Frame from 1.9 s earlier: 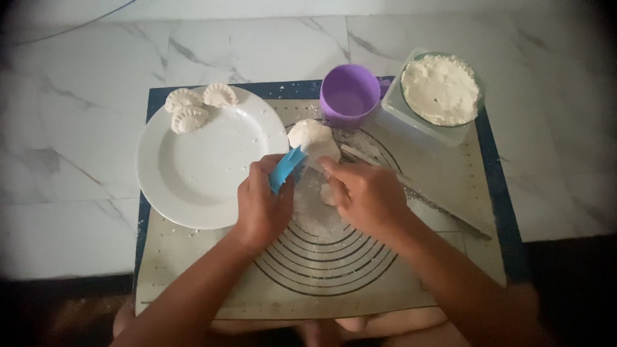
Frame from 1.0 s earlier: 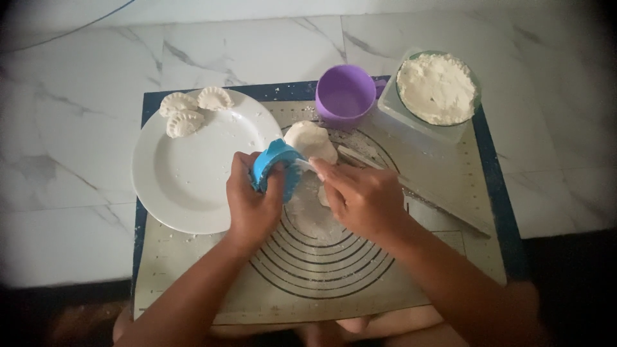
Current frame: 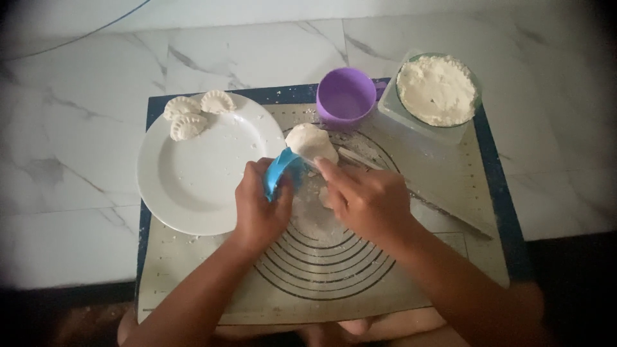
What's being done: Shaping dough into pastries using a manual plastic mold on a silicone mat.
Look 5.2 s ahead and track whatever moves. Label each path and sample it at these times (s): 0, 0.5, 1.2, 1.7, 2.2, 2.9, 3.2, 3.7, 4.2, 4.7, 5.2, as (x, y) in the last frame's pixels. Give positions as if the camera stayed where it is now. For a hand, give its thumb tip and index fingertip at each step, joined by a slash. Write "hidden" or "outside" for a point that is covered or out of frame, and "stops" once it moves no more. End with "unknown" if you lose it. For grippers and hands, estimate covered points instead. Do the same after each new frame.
blue plastic dumpling mold: (281, 171) (279, 166) (280, 168) (278, 164) (279, 163) (277, 162) (280, 163) (303, 164) (313, 168) (313, 168) (293, 157)
small clear plastic scraper: (309, 162) (313, 168) (307, 169) (307, 170) (304, 169) (306, 171) (303, 175) (325, 150) (310, 166) (314, 164) (358, 180)
left hand: (284, 179)/(278, 174) (277, 172)/(270, 167) (280, 174)/(272, 167) (278, 172)/(273, 166) (279, 173)/(271, 163) (276, 167)/(269, 167) (276, 166)/(270, 166) (277, 169)/(298, 148) (302, 176)/(307, 152) (302, 176)/(303, 163) (293, 175)/(286, 150)
right hand: (335, 173)/(321, 161) (335, 176)/(322, 164) (333, 178)/(317, 166) (325, 178)/(316, 166) (326, 177)/(311, 164) (325, 177)/(315, 167) (323, 183)/(314, 178) (343, 159)/(333, 148) (334, 172)/(320, 158) (336, 173)/(322, 162) (349, 186)/(363, 179)

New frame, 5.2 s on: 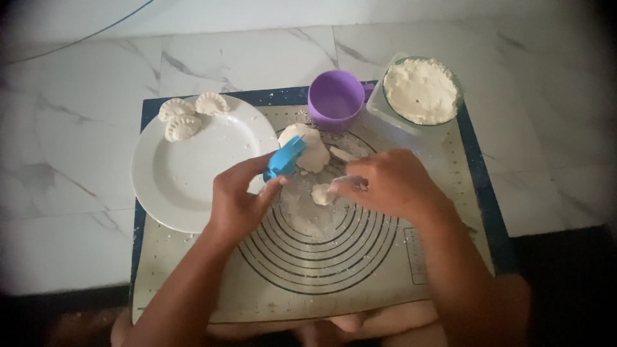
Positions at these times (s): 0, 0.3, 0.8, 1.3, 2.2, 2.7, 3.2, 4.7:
blue plastic dumpling mold: (285, 158) (276, 183) (251, 253) stops
small clear plastic scraper: (347, 180) (362, 163) hidden hidden hidden hidden hidden hidden
large dough lump: (307, 147) (307, 147) (307, 147) (295, 147) (291, 151) stops
small dough ball: (323, 194) (323, 194) (323, 194) (323, 194) (323, 190) (302, 196) (307, 211) (314, 204)
left hand: (285, 175)/(278, 152) (261, 164)/(272, 158) (262, 224)/(272, 219) (265, 240)/(279, 227) (259, 188)/(272, 183) (253, 176)/(268, 172) stops
right hand: (338, 186)/(352, 179) (368, 167)/(373, 165) (353, 166)/(349, 149) (291, 138)/(288, 126) (311, 196)/(330, 179) (293, 201)/(291, 174) (301, 220)/(295, 195) (303, 215)/(313, 187)

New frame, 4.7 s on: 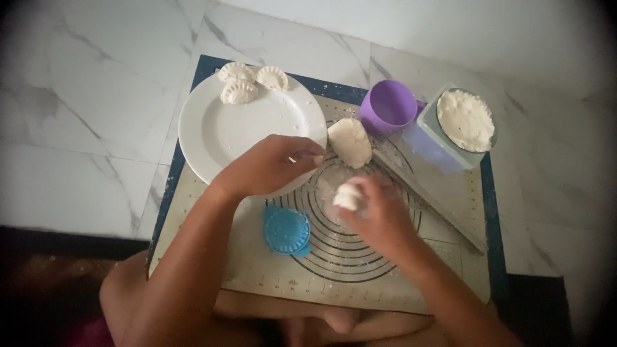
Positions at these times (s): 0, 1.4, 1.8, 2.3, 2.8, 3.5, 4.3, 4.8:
small dough ball: (348, 197) (329, 196) (338, 180) (327, 188) (406, 223) (360, 199) (351, 224) (408, 185)
left hand: (312, 157)/(323, 154) (307, 135)/(311, 134) (300, 124)/(306, 125) stops
right hand: (338, 205)/(351, 182) (326, 201)/(322, 186) (340, 183)/(341, 163) (329, 193)/(331, 178) (407, 227)/(409, 214) (359, 199)/(360, 185) (352, 225)/(352, 213) (423, 191)/(410, 157)

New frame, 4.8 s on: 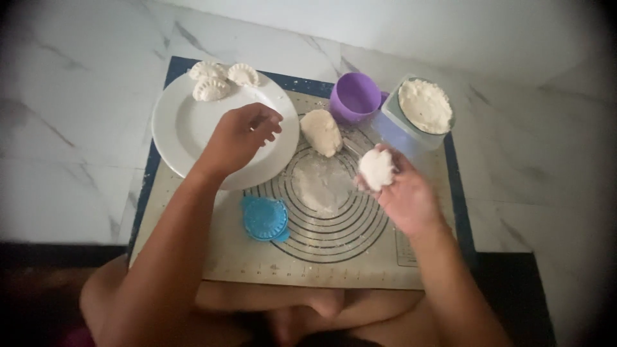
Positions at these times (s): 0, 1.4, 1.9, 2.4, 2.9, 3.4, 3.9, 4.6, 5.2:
small dough ball: (377, 169) (344, 158) (352, 148) (350, 155) (355, 161) (349, 147) (355, 162) (345, 145) (355, 164)
left hand: (272, 120)/(278, 120) (310, 97)/(314, 102) (299, 105)/(301, 106) (293, 100)/(298, 101) stops
right hand: (391, 173)/(377, 143) (340, 135)/(340, 147) (356, 118)/(347, 137) (349, 128)/(343, 135) (349, 132)/(358, 151) (352, 125)/(342, 126) (348, 132)/(352, 149) (353, 120)/(339, 122) (352, 135)/(355, 153)

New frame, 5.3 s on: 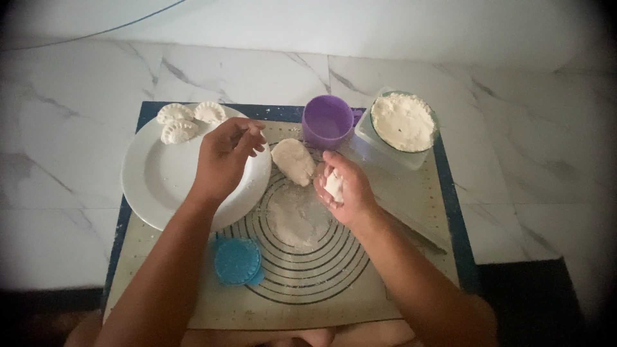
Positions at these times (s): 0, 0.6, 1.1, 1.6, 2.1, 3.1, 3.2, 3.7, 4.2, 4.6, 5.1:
small dough ball: (335, 185) (339, 183) (322, 161) (345, 183) (342, 165) (329, 102) (325, 111) (324, 114) (372, 31) (377, 62) (337, 118)
left hand: (254, 130)/(262, 128) (254, 130)/(263, 128) (254, 129)/(263, 128) (256, 129)/(262, 128) (254, 129)/(262, 127) (246, 128)/(255, 125) (245, 127)/(254, 124) (241, 125)/(252, 122) (241, 129)/(252, 124) (241, 123)/(250, 121) (243, 124)/(253, 123)
right hand: (329, 155)/(329, 173) (338, 145)/(337, 169) (335, 141)/(320, 137) (350, 145)/(350, 174) (362, 137)/(336, 140) (329, 103)/(327, 83) (321, 122)/(323, 100) (326, 126)/(323, 108) (374, 44)/(387, 9) (370, 67)/(388, 44) (358, 112)/(343, 102)

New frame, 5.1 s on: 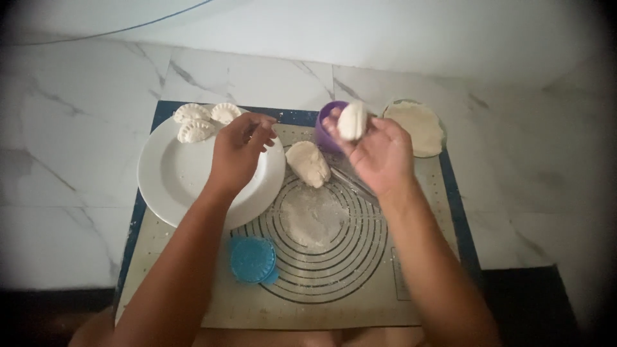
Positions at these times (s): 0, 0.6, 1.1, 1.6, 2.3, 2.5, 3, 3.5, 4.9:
small dough ball: (352, 121) (351, 175) (344, 163) (352, 176) (343, 163) (350, 175) (334, 158) (346, 178) (353, 183)
right hand: (373, 117)/(358, 107) (355, 140)/(347, 168) (347, 135)/(335, 138) (360, 134)/(354, 168) (341, 146)/(338, 140) (373, 134)/(356, 167) (345, 133)/(327, 135) (360, 132)/(349, 164) (370, 137)/(358, 177)

